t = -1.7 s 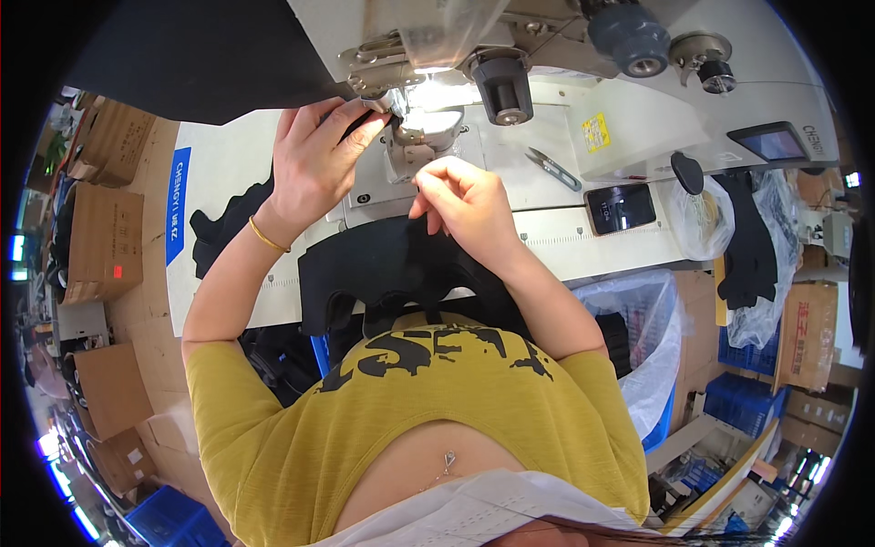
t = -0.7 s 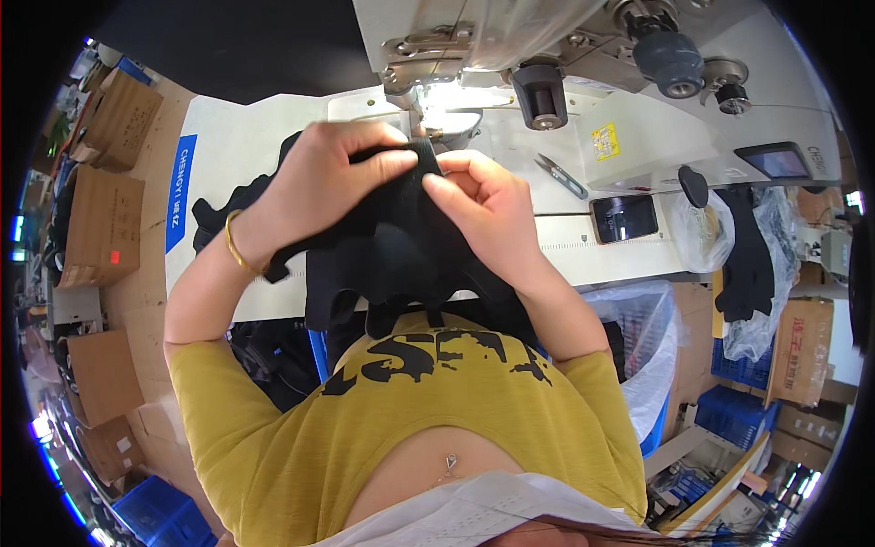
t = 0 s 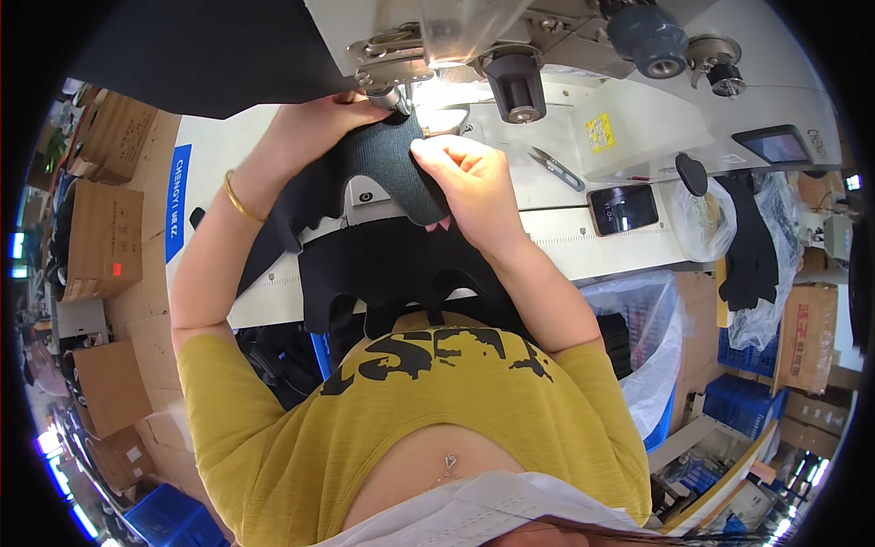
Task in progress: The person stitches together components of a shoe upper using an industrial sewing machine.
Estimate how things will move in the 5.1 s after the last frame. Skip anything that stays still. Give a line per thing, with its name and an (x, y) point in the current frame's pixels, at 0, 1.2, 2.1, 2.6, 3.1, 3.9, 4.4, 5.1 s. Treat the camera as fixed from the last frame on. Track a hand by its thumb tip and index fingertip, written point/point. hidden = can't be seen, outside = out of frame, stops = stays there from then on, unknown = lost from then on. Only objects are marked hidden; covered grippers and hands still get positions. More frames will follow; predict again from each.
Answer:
black shoe upper piece: (349, 161) (287, 144) (371, 206) (376, 201) (375, 159) (358, 119) (333, 144) hidden
black shoe upper piece: (390, 257) (390, 257) (390, 257) (390, 257) (390, 257) (390, 257) (390, 257) (360, 191)
left hand: (379, 114)/(374, 104) (373, 126)/(386, 110) (390, 120)/(390, 126) (392, 119)/(392, 124) (377, 213)/(403, 190) (353, 134)/(384, 110) (305, 100)/(305, 112) (390, 131)/(386, 131)
right hand: (417, 156)/(411, 172) (417, 167)/(402, 181) (399, 209)/(397, 199) (403, 192)/(397, 181) (424, 193)/(421, 215) (417, 172)/(411, 188) (455, 241)/(476, 216) (417, 179)/(416, 180)

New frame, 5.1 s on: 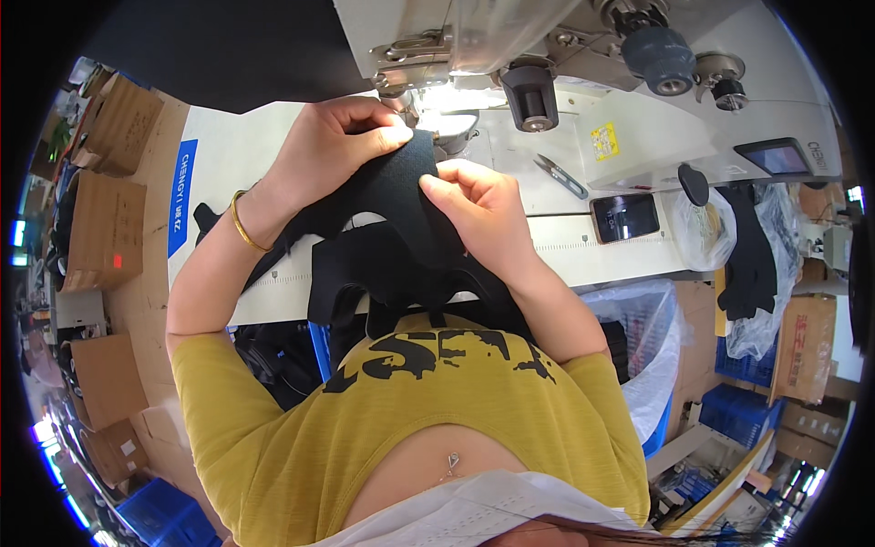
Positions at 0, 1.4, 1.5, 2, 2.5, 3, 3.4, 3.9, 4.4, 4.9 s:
black shoe upper piece: (369, 191) (314, 144) (305, 136) (286, 147) (365, 159) (384, 224) (389, 209) (390, 169) (371, 116) (373, 121)
left hand: (400, 133)/(397, 133) (380, 170)/(404, 153) (379, 154)/(400, 135) (381, 122)/(387, 105) (330, 131)/(330, 117) (401, 135)/(403, 129) (404, 121)/(408, 117) (391, 232)/(416, 206) (369, 167)/(402, 138) (367, 133)/(395, 108)
right hand: (426, 182)/(425, 182) (426, 159)/(412, 179) (422, 156)/(409, 170) (415, 169)/(400, 178) (355, 281)/(329, 262) (398, 172)/(389, 189) (405, 152)/(389, 157) (439, 204)/(431, 230) (427, 152)/(415, 175) (445, 212)/(456, 200)

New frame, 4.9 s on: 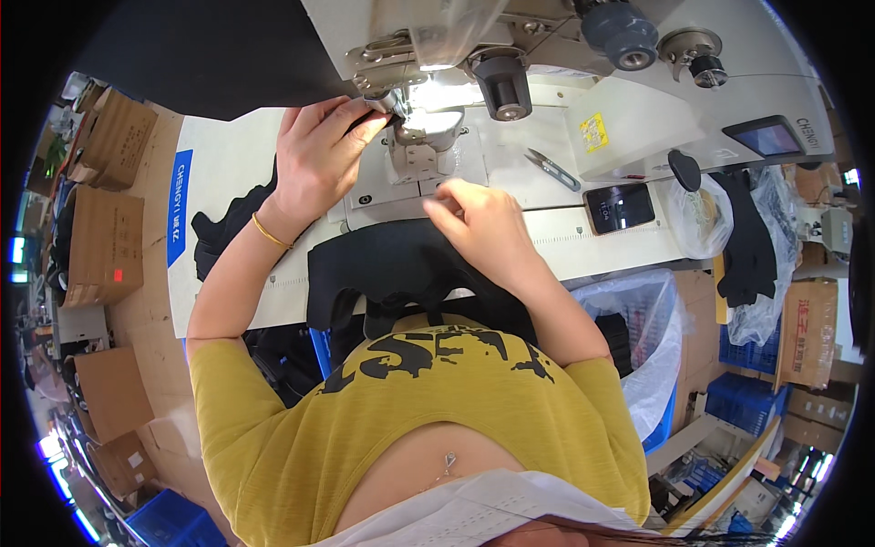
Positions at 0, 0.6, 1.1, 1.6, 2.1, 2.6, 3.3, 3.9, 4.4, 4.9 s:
black shoe upper piece: (355, 123) (332, 146) (240, 222) stops
black shoe upper piece: (396, 256) (396, 256) (396, 256) (355, 166) (370, 152) (332, 130) (267, 151) (384, 202) (372, 209) (392, 181)
left hand: (355, 136)/(380, 110) (313, 94)/(330, 101) (277, 129)/(264, 130) (387, 119)/(390, 114) (359, 148)/(362, 131) (377, 184)/(396, 160) (358, 121)/(355, 101) (364, 151)/(363, 142) (382, 119)/(382, 121) (372, 189)/(377, 160)
right hand: (436, 210)/(447, 198) (466, 245)/(477, 215) (466, 230)/(472, 208) (415, 161)/(407, 173) (433, 196)/(418, 213) (416, 162)/(401, 183) (411, 172)/(396, 181) (392, 205)/(390, 206) (385, 167)/(371, 181) (427, 183)/(420, 206)

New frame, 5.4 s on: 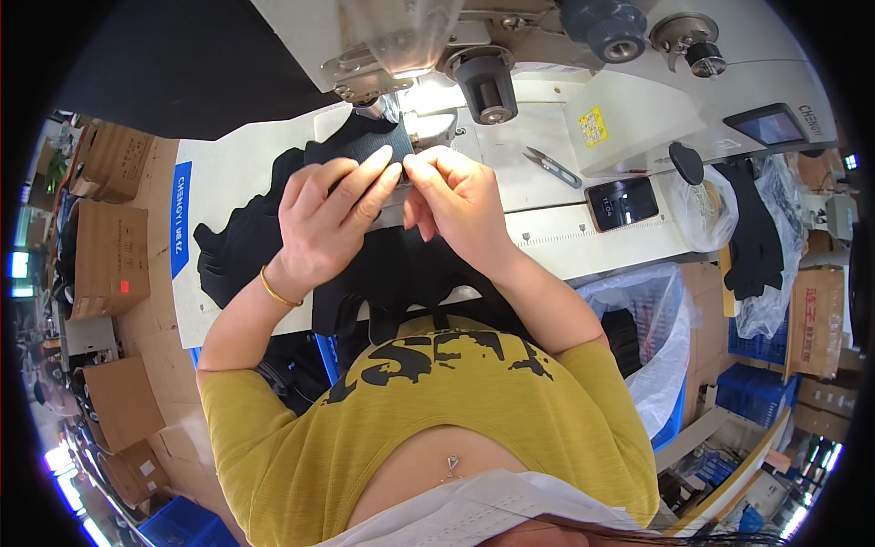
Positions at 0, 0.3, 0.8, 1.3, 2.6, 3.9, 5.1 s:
black shoe upper piece: (355, 145) (342, 127) (342, 151) (332, 156) (247, 232) stops
black shoe upper piece: (396, 267) (396, 267) (396, 267) (396, 267) (352, 168) (273, 153) (380, 218)
left hand: (367, 201)/(389, 168) (353, 162)/(379, 131) (318, 128)/(319, 109) (290, 110)/(303, 119) (361, 121)/(351, 116) (365, 135)/(376, 118) (387, 131)/(390, 121)
right hand: (411, 164)/(404, 187) (415, 170)/(405, 185) (460, 246)/(476, 219) (461, 248)/(473, 218) (415, 174)/(407, 193) (401, 163)/(387, 176) (388, 175)/(378, 178)

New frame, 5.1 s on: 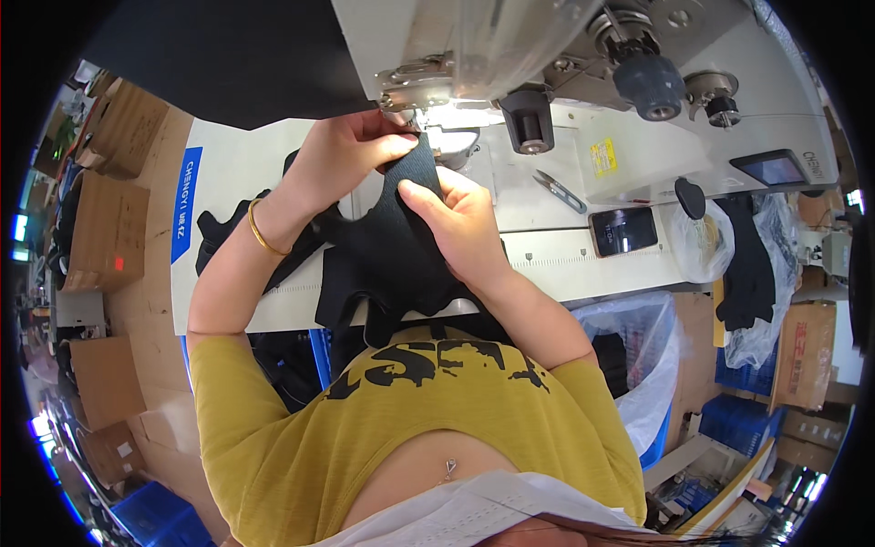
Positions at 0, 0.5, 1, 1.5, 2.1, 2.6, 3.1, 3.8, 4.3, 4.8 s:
black shoe upper piece: (390, 226) (388, 230) (398, 252) (434, 232) (453, 231) (634, 314) (829, 274) (799, 198) hidden hidden
black shoe upper piece: (353, 276) (353, 276) (353, 276) (353, 276) (353, 276) (353, 276) (353, 276) (353, 276) (430, 264) (412, 289)
stack of black shoe upper pieces: (394, 291) (394, 291) (394, 291) (394, 291) (394, 291) (394, 291) (394, 291) (394, 291) (417, 264) (415, 286)
left hand: (409, 142)/(411, 132) (402, 150)/(405, 127) (394, 223)/(393, 209) (335, 229)/(339, 211) (322, 223)/(326, 201) (408, 267)/(426, 239) (430, 268)/(443, 236) (388, 241)/(376, 213) (331, 259)/(315, 268) (341, 275)/(321, 247)
right hand: (405, 185)/(395, 187) (402, 186)/(391, 183) (414, 226)/(409, 218) (506, 210)/(501, 187) (553, 216)/(547, 202) (717, 301)/(717, 312) (839, 281)/(842, 279) (733, 277)/(744, 285) (470, 261)/(489, 248) (484, 265)/(502, 233)

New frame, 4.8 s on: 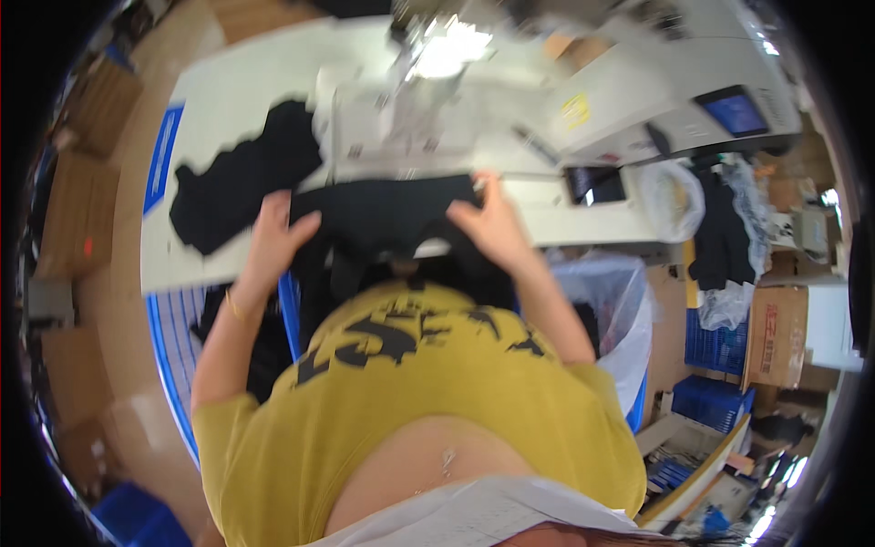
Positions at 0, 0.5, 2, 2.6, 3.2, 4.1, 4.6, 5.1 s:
black shoe upper piece: (387, 208) (382, 203) (393, 195) (419, 203) (334, 169) (346, 109) (334, 84) (280, 88)
stack of black shoe upper pieces: (387, 222) (381, 220) (356, 209) (381, 195) (400, 157) stops
left hand: (312, 219)/(292, 196) (276, 211)/(288, 204) (288, 204)/(260, 161) (381, 223)/(383, 171) (357, 121)/(356, 115) (383, 71)/(380, 65) (378, 146)/(397, 128) (364, 101)/(386, 78)
right hand: (455, 206)/(471, 179) (463, 185)/(462, 176) (481, 198)/(480, 162) (463, 195)/(470, 173) (451, 174)/(450, 167) (409, 109)/(399, 119) (412, 127)/(399, 145) (406, 96)/(389, 111)

